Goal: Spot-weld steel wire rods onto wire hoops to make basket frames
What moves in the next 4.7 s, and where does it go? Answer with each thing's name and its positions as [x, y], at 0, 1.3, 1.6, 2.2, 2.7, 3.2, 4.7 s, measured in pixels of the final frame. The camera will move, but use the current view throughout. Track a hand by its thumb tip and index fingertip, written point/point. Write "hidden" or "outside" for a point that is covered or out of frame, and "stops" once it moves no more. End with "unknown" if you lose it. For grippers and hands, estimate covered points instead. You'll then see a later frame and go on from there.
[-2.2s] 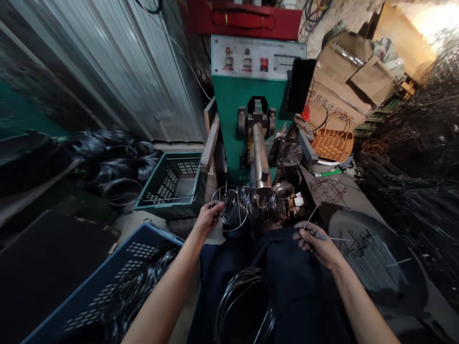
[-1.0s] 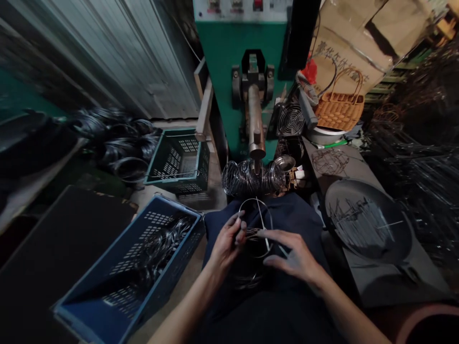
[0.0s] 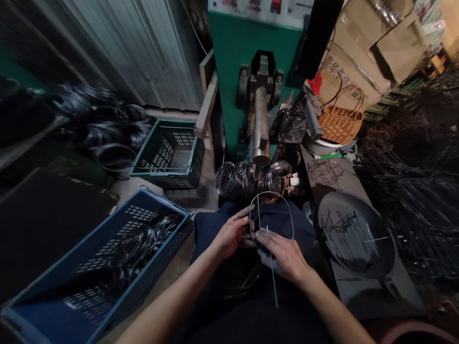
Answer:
steel wire hoop: [272, 220] [272, 208] [272, 204] [270, 203] [266, 184] [260, 166] [243, 217]
thin steel rod: [259, 216] [260, 204] [259, 200] [258, 202] [258, 186] [251, 166] [231, 217]
thin steel rod: [273, 268] [276, 259] [277, 253] [278, 259] [273, 232] [275, 206] [253, 211]
left hand: [251, 219]/[254, 206] [254, 215]/[253, 197] [254, 210]/[252, 193] [253, 208]/[252, 189] [253, 186]/[251, 173] [247, 167]/[245, 158] [238, 202]/[236, 209]
right hand: [264, 252]/[254, 236] [267, 244]/[255, 227] [267, 238]/[255, 222] [262, 234]/[256, 221] [262, 209]/[266, 211] [266, 187]/[265, 188] [261, 248]/[255, 227]

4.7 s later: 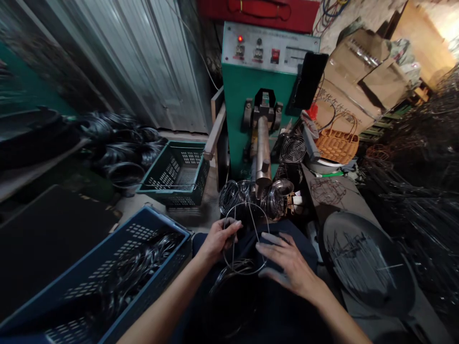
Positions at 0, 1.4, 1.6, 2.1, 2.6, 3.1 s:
steel wire hoop: [246, 238] [246, 228] [246, 230] [243, 195] [242, 184] [242, 185]
thin steel rod: [234, 238] [235, 228] [236, 229] [232, 193] [232, 182] [233, 183]
thin steel rod: [256, 231] [260, 226] [260, 225] [255, 195] [253, 183] [253, 184]
left hand: [241, 222]/[239, 229] [241, 213]/[240, 219] [240, 212]/[238, 219] [238, 184]/[233, 191] [238, 174]/[234, 180] [237, 176]/[234, 181]
right hand: [265, 274]/[258, 250] [260, 259]/[258, 241] [261, 260]/[258, 240] [267, 205]/[266, 195] [253, 186]/[259, 189] [256, 183]/[262, 189]

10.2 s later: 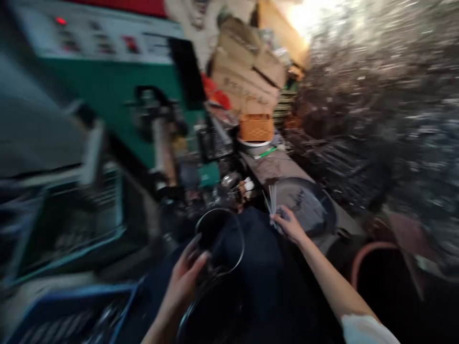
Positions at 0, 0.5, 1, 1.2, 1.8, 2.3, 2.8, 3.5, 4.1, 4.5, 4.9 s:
steel wire hoop: [219, 242] [209, 241] [214, 237] [216, 235] [215, 229] [215, 225] [215, 223] [191, 192] [193, 186] [193, 237] [197, 254]
bunch of thin steel rods: [273, 204] [221, 286] [226, 286] [228, 282] [229, 280] [232, 274] [235, 272] [224, 226] [228, 216] [239, 244] [230, 237]
left hand: [205, 259]/[195, 239] [192, 257]/[193, 242] [195, 256]/[197, 239] [198, 255]/[199, 238] [198, 252]/[199, 233] [198, 247]/[199, 229] [198, 241]/[199, 227] [179, 196]/[179, 191] [180, 191]/[178, 187] [180, 222]/[184, 224] [183, 244]/[184, 249]
right hand: [266, 215]/[265, 215] [212, 281]/[194, 264] [217, 277]/[198, 263] [219, 275]/[199, 260] [218, 269]/[198, 257] [220, 265]/[199, 254] [218, 260]/[201, 249] [199, 212]/[206, 211] [203, 206]/[207, 207] [215, 231]/[209, 226] [224, 240]/[233, 239]

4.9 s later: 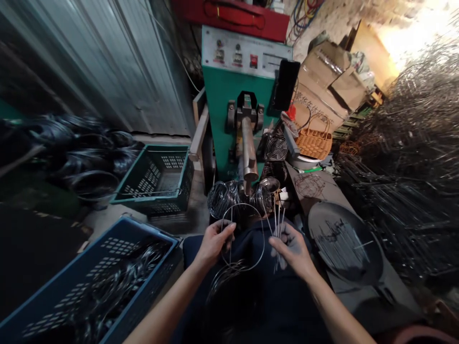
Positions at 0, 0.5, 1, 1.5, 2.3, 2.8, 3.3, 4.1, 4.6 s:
steel wire hoop: [242, 237] [242, 233] [239, 229] [236, 226] [233, 182] [215, 190] hidden hidden hidden
bunch of thin steel rods: [278, 237] [272, 269] [275, 265] [274, 258] [267, 206] [284, 211] [283, 241] [282, 241] [289, 246]
stack of wire hoops: [232, 294] [232, 294] [232, 294] [232, 294] [232, 294] [232, 294] [233, 300] [237, 303] [230, 305]
left hand: [236, 224]/[233, 229] [234, 221]/[232, 227] [232, 218]/[228, 224] [230, 215]/[225, 222] [229, 173]/[225, 177] [210, 182]/[206, 188] [225, 257]/[221, 251] [220, 281]/[220, 292] [193, 309]/[206, 295]
right hand: [273, 237]/[278, 239] [257, 264]/[249, 247] [256, 259]/[249, 243] [254, 253]/[248, 240] [251, 195]/[249, 189] [276, 219]/[274, 215] [282, 241]/[285, 243] [280, 242]/[283, 245] [283, 245]/[284, 247]

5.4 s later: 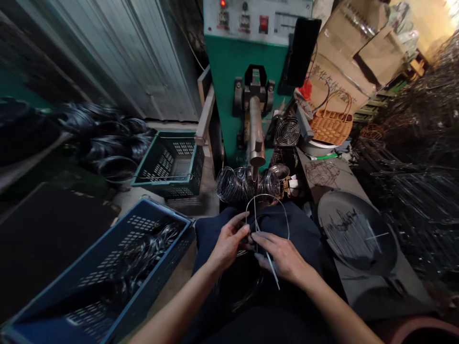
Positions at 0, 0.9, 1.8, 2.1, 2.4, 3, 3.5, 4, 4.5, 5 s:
steel wire hoop: [268, 223] [271, 213] [269, 203] [267, 200] [266, 201] [262, 204] [260, 178] [257, 165] [251, 188] [250, 205]
bunch of thin steel rods: [270, 260] [273, 251] [274, 241] [272, 238] [275, 245] [279, 247] [281, 214] [279, 196] [274, 223] [293, 218]
left hand: [251, 226]/[249, 214] [253, 219]/[252, 206] [251, 209]/[250, 198] [250, 205]/[249, 194] [248, 207]/[247, 197] [248, 211]/[246, 199] [247, 180]/[244, 172] [246, 167]/[243, 161] [246, 178]/[246, 178] [244, 198]/[241, 202]
right hand: [260, 256]/[251, 236] [267, 247]/[254, 232] [267, 237]/[254, 223] [264, 230]/[253, 218] [264, 234]/[257, 224] [265, 234]/[265, 235] [268, 199]/[269, 199] [266, 185]/[268, 186] [265, 205]/[264, 208] [288, 213]/[294, 215]

